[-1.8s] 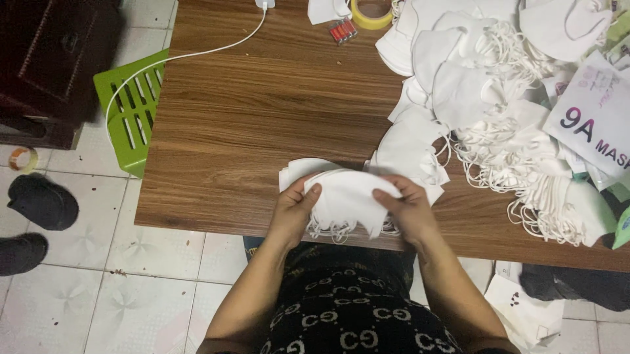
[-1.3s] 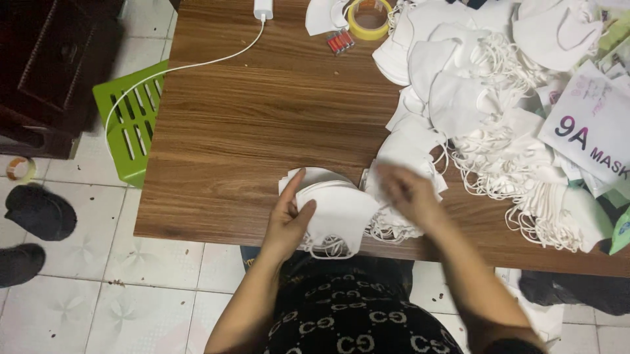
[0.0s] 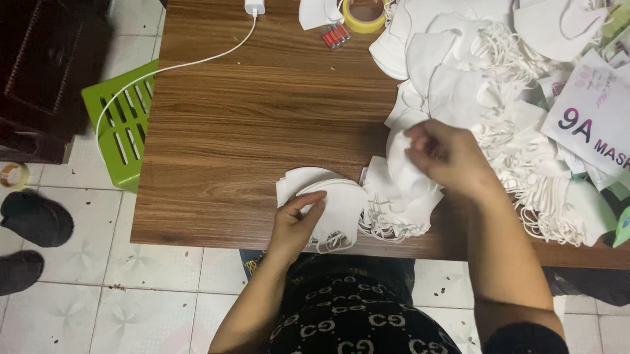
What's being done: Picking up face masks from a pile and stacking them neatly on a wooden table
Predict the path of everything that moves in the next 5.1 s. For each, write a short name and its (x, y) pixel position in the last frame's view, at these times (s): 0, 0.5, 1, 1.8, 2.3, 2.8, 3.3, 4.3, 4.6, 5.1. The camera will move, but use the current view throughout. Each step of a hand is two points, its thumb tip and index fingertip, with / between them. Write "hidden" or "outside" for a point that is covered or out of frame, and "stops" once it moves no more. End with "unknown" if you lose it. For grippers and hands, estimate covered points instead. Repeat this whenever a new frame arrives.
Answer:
stack of white face masks: (333, 210) (332, 210) (312, 205) (331, 216) (330, 217) (346, 209) (345, 204) (335, 214) (261, 209) (269, 210)
stack of white face masks: (300, 182) (300, 182) (300, 182) (300, 182) (300, 182) (300, 182) (300, 182) (300, 182) (323, 203) (343, 209)
stack of white face masks: (397, 204) (397, 204) (394, 187) (425, 163) (425, 158) (418, 158) stops
white face mask: (406, 162) (341, 208) hidden hidden hidden hidden hidden hidden hidden hidden
white face mask: hidden hidden hidden hidden hidden (416, 150) (412, 183) (337, 214) hidden hidden
left hand: (323, 207)/(324, 196) (317, 195)/(322, 191) (284, 185)/(288, 187) (308, 197)/(312, 197) (303, 200)/(308, 200) (338, 190)/(341, 188) (324, 194)/(333, 186) (312, 208)/(313, 202) (215, 199)/(221, 192) (225, 201)/(230, 194)
right hand: (410, 159)/(408, 140) (357, 203)/(356, 189) (387, 226)/(383, 179) (434, 171)/(443, 156) (426, 210)/(410, 167) (401, 154)/(422, 113) (430, 168)/(431, 158) (356, 203)/(355, 190) (321, 204)/(326, 169) (337, 214)/(339, 180)

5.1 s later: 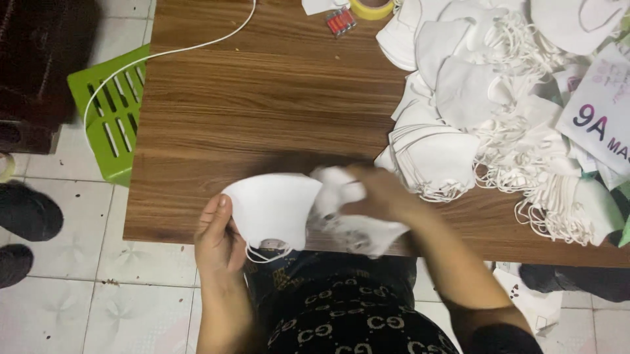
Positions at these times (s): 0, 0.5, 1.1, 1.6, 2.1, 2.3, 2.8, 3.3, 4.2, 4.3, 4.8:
stack of white face masks: (271, 209) (346, 214) (346, 215) (339, 219) (351, 233) (349, 225) (355, 223) (345, 213) (346, 228) (348, 229) (351, 230)
stack of white face masks: (354, 214) (435, 161) (432, 172) stops
white face mask: hidden hidden (454, 171) (366, 230) (355, 236) hidden hidden hidden hidden hidden hidden
white face mask: hidden hidden hidden hidden hidden (458, 173) (453, 172) (426, 195) (351, 228) (351, 229) (356, 231)
left hand: (225, 199)/(230, 193) (318, 197)/(320, 193) (328, 202)/(332, 193) (331, 205)/(335, 198) (337, 212)/(341, 202) (338, 210)/(342, 202) (332, 208)/(338, 201) (327, 202)/(332, 195) (332, 204)/(341, 200) (329, 204)/(337, 199) (327, 202)/(338, 199)
right hand: (342, 215)/(344, 178) (446, 162)/(461, 137) (448, 164)/(464, 148) (359, 216)/(355, 206) (341, 218)/(345, 208) (358, 204)/(360, 193) (447, 167)/(476, 141) (438, 180)/(446, 167) (352, 206)/(353, 201) stops

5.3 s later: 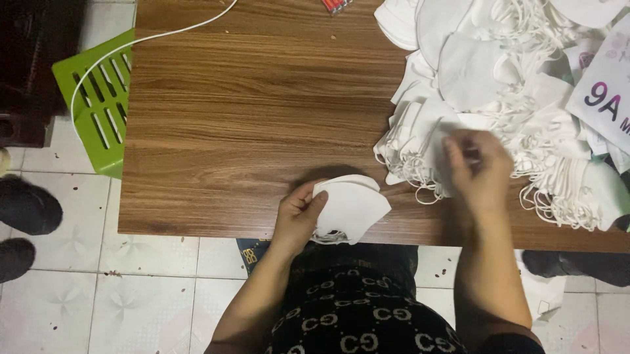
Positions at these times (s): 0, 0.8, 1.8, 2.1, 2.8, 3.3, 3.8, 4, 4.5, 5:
stack of white face masks: (348, 207) (348, 208) (345, 209) (347, 213) (346, 214) (344, 212) (343, 204) (341, 200) (341, 197) (335, 207)
white face mask: (456, 153) (450, 150) (353, 208) (352, 213) (349, 215) hidden hidden hidden hidden hidden
white face mask: hidden hidden hidden hidden hidden hidden hidden (448, 150) (452, 152) (361, 213)
left hand: (328, 193)/(331, 181) (326, 195)/(329, 181) (329, 187)/(335, 176) (326, 187)/(334, 176) (325, 186)/(334, 178) (328, 199)/(322, 170) (326, 201)/(335, 189) (326, 199)/(332, 184) stops
right hand: (441, 141)/(453, 144) (444, 148)/(473, 124) (356, 185)/(364, 177) (355, 188)/(359, 181) (351, 193)/(352, 183) (353, 205)/(353, 177) (444, 148)/(451, 144) (440, 154)/(475, 129) (444, 153)/(475, 128) (366, 197)/(370, 182)

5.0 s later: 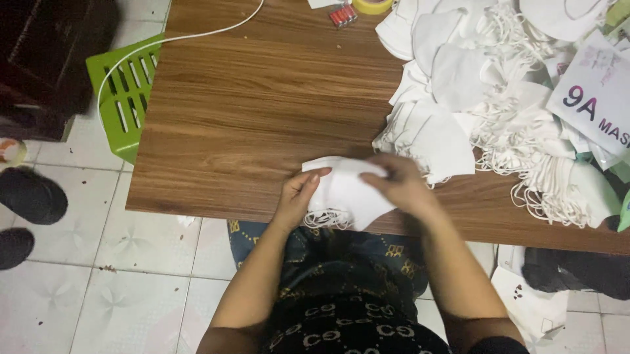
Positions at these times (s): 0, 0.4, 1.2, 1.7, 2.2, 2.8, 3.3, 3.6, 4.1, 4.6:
stack of white face masks: (333, 192) (337, 185) (339, 185) (345, 182) (351, 168) (345, 152) (338, 151) (336, 156) (311, 142) (302, 94)
white face mask: hidden hidden (440, 153) (352, 198) hidden hidden hidden hidden hidden hidden
white face mask: hidden hidden hidden hidden hidden (436, 133) (412, 145) (349, 186) hidden hidden
left hand: (319, 175)/(327, 171) (322, 179)/(326, 173) (319, 179)/(322, 174) (328, 176)/(333, 178) (326, 180)/(333, 174) (330, 176)/(339, 170) (326, 173)/(331, 165) (327, 175)/(331, 167) (298, 157)/(301, 154) (303, 156)/(311, 143)
right hand: (361, 176)/(365, 164) (418, 141)/(418, 133) (444, 145)/(457, 144) (345, 185)/(354, 175) (434, 133)/(440, 123) (430, 137)/(463, 116) (447, 131)/(453, 131) (369, 165)/(372, 159) (424, 137)/(449, 117) (433, 134)/(441, 127)

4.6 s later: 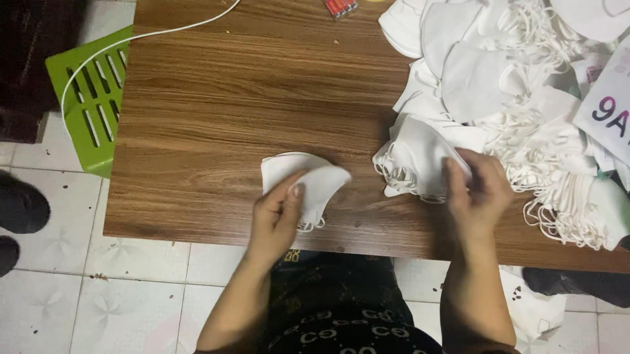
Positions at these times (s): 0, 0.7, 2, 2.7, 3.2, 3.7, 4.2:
stack of white face masks: (320, 192) (346, 214) (358, 217) (338, 209) (356, 221) (355, 217) (342, 211)
white face mask: (431, 155) (404, 241) hidden hidden hidden hidden hidden
white face mask: hidden hidden (431, 152) (381, 212) (358, 219) hidden hidden
white face mask: hidden hidden hidden hidden hidden (429, 153) (403, 191)
left hand: (298, 190)/(307, 172) (327, 199)/(340, 196) (335, 193)/(348, 190) (320, 192)/(331, 187) (334, 202)/(345, 195) (329, 195)/(340, 189) (323, 189)/(334, 184)
right hand: (445, 160)/(455, 153) (401, 215)/(411, 202) (429, 158)/(458, 134) (405, 198)/(413, 189) (373, 206)/(376, 194) (432, 159)/(459, 137) (428, 184)/(443, 170)

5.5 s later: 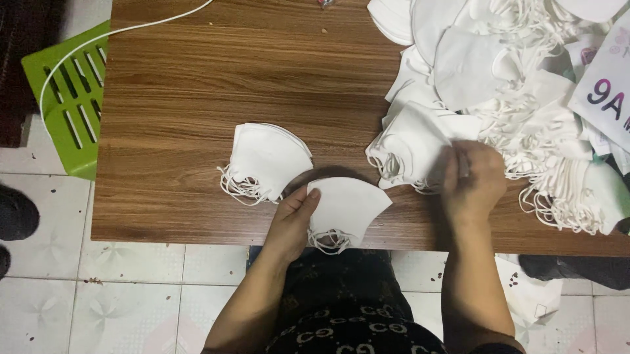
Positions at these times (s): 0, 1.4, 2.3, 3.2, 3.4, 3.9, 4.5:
white face mask: hidden (422, 143) (354, 209) hidden hidden hidden hidden
white face mask: hidden hidden (445, 148) (442, 151) (445, 156) (357, 210) hidden
left hand: (318, 191)/(327, 182) (327, 189)/(336, 182) (330, 194)/(337, 182) (329, 195)/(336, 181) (328, 196)/(338, 185) (328, 190)/(337, 179) (332, 195)/(338, 180)
right hand: (450, 150)/(457, 146) (422, 155)/(453, 129) (373, 198)/(377, 189) (443, 144)/(460, 135) (485, 140)/(487, 141) (380, 189)/(381, 183) (428, 150)/(437, 118)

